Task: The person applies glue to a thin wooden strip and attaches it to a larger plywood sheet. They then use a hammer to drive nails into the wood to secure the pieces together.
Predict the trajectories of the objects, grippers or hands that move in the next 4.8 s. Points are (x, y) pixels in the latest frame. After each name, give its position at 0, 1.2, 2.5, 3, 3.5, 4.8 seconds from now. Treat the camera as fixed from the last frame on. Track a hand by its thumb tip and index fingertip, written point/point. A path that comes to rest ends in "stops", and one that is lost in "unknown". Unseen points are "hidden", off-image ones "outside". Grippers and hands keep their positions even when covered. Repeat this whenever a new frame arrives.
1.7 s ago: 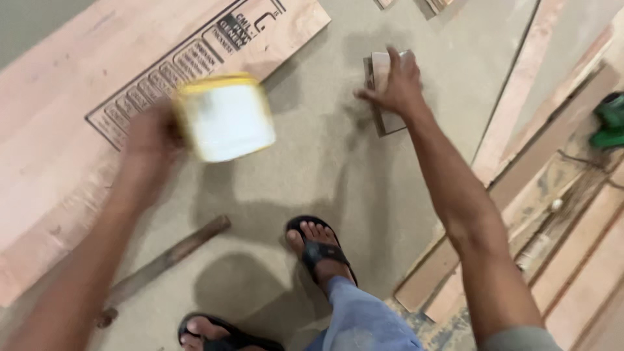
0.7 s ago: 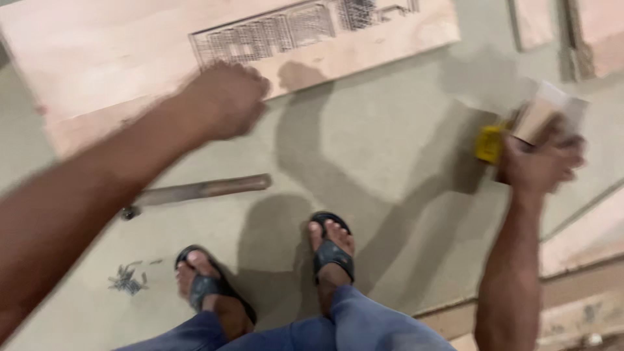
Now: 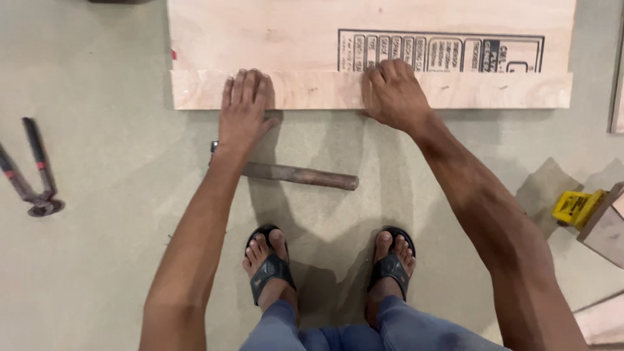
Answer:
printed plywood sheet with attached strip: (371, 47) (370, 99) (352, 87) (369, 79) (386, 86) (404, 96)
ball-peen hammer: (283, 174) (300, 164) (205, 48) (199, 94) (377, 55) (592, 136)
left hand: (271, 124)/(261, 78) (130, 97)/(47, 76) (125, 80)/(152, 91) (118, 81)/(145, 88) (148, 79)/(91, 56) (384, 106)/(447, 80)
right hand: (365, 106)/(375, 77) (311, 172)/(312, 156) (294, 128)/(218, 39) (298, 141)/(217, 83) (411, 125)/(431, 40) (586, 208)/(619, 136)

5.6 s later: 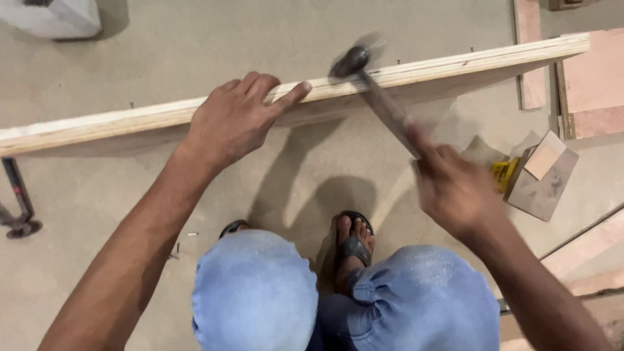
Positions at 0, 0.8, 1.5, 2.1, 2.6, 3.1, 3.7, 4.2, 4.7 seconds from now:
printed plywood sheet with attached strip: (297, 105) (297, 112) (236, 124) (257, 118) (310, 129) (362, 122) (340, 118) (335, 103) (342, 98)
ball-peen hammer: (388, 112) (429, 97) (445, 106) (425, 113) (519, 145) (555, 159) (558, 125) (597, 83) (549, 97)
left hand: (262, 111)/(304, 86) (252, 114)/(293, 94) (10, 168)/outside (3, 175)/outside (374, 119)/(426, 83) (409, 116)/(467, 99) (426, 92)/(481, 68) (443, 71)/(484, 52) (441, 72)/(487, 47)
right hand: (415, 167)/(408, 111) (436, 160)/(459, 106) (449, 146)/(449, 163) (425, 164)/(452, 124) (492, 177)/(493, 175) (529, 196)/(536, 196) (542, 163)/(553, 155) (571, 135)/(591, 126) (525, 135)/(536, 135)

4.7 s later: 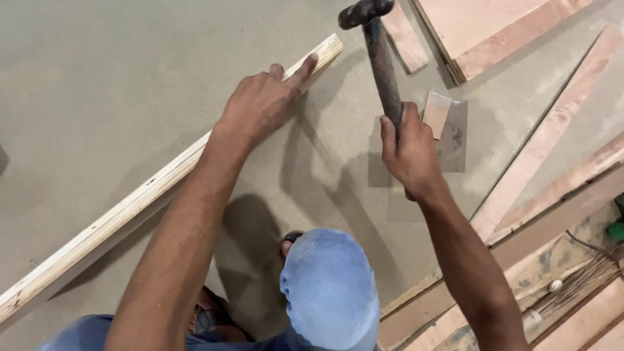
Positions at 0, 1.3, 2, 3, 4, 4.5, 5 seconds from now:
printed plywood sheet with attached strip: (166, 183) (177, 220) (180, 115) (188, 126) stops
ball-peen hammer: (385, 80) (355, 176) (355, 176) (353, 143) (330, 113) (310, 120) (343, 115)
left hand: (286, 92)/(314, 54) (145, 306)/(102, 254) (194, 184)/(161, 157) (184, 163)/(178, 140) (289, 150)/(289, 124) (290, 151)/(291, 130) (289, 153)/(287, 131)
right hand: (385, 119)/(396, 114) (281, 178)/(247, 161) (292, 125)/(273, 91) (355, 160)/(364, 156) (338, 141)/(345, 133) (325, 154)/(334, 144) (333, 153)/(339, 148)

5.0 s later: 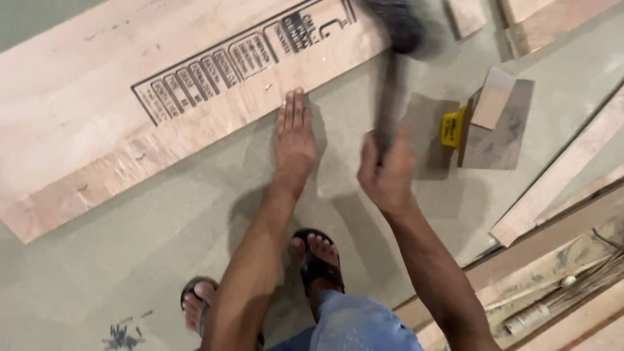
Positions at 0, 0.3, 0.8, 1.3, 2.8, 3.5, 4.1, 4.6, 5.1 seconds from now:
ball-peen hammer: (390, 93) (352, 92) (356, 93) (510, 153) (302, 119) (323, 121) (310, 117) (394, 130) (405, 91)
left hand: (305, 131)/(304, 103) (304, 130)/(303, 104) (303, 135)/(304, 110) (260, 152)/(247, 129) (261, 155)/(253, 137) (257, 154)/(249, 135) (255, 150)/(240, 124) (250, 127)/(242, 91) (370, 66)/(358, 22)
right hand: (368, 140)/(375, 134) (355, 134)/(364, 127) (360, 124)/(371, 118) (397, 158)/(394, 153) (315, 152)/(326, 145) (319, 152)/(326, 149) (322, 146)/(332, 141) (381, 148)/(377, 156) (387, 107)/(382, 120)

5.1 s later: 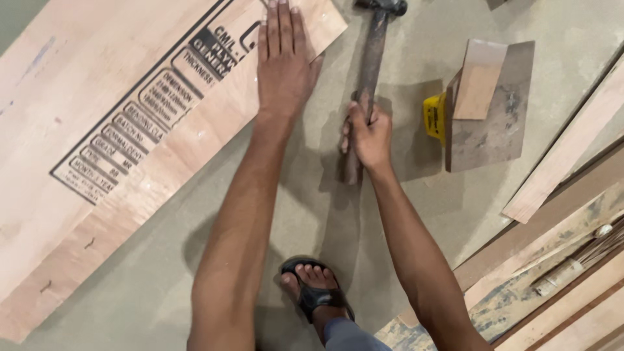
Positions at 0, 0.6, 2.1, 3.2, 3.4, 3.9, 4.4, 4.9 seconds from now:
ball-peen hammer: (368, 83) (367, 79) (349, 65) (120, 252) (102, 256) (95, 266) (78, 270) (109, 268)
left hand: (323, 54)/(292, 5) (331, 46)/(284, 2) (253, 131)/(257, 107) (56, 288)/(18, 286) (40, 297)/(14, 283) (137, 282)/(105, 271) (146, 284)/(118, 278) (144, 288)/(118, 282)
right hand: (353, 104)/(351, 118) (352, 106)/(351, 119) (347, 113)/(373, 67) (147, 273)/(149, 264) (137, 275)/(134, 266) (138, 278)/(140, 266) (127, 300)/(134, 288) (128, 310)/(137, 298)

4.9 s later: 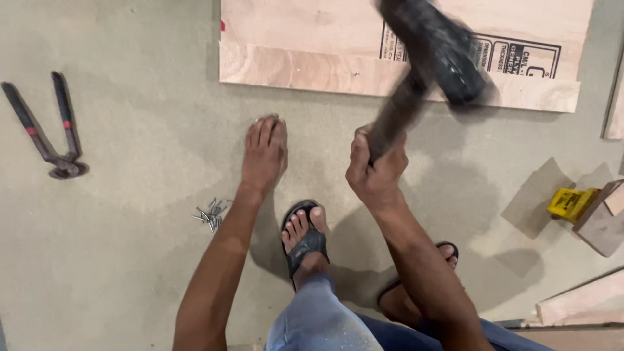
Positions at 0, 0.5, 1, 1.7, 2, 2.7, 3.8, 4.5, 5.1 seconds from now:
ball-peen hammer: (409, 98) (410, 92) (471, 114) (381, 108) (499, 137) (339, 95) (333, 85) (293, 79) (275, 68)
left hand: (282, 144)/(281, 121) (304, 148)/(307, 125) (321, 149)/(326, 125) (321, 150)/(327, 125) (318, 154)/(321, 132) (187, 213)/(187, 205) (217, 69)/(214, 65) (223, 60)/(220, 58) (224, 59)/(219, 57)
right hand: (355, 135)/(361, 135) (395, 126)/(402, 124) (417, 155)/(412, 158) (373, 143)/(383, 141) (413, 154)/(410, 152) (324, 126)/(324, 128) (325, 121)/(326, 123) (306, 115)/(312, 109) (287, 111)/(296, 92)

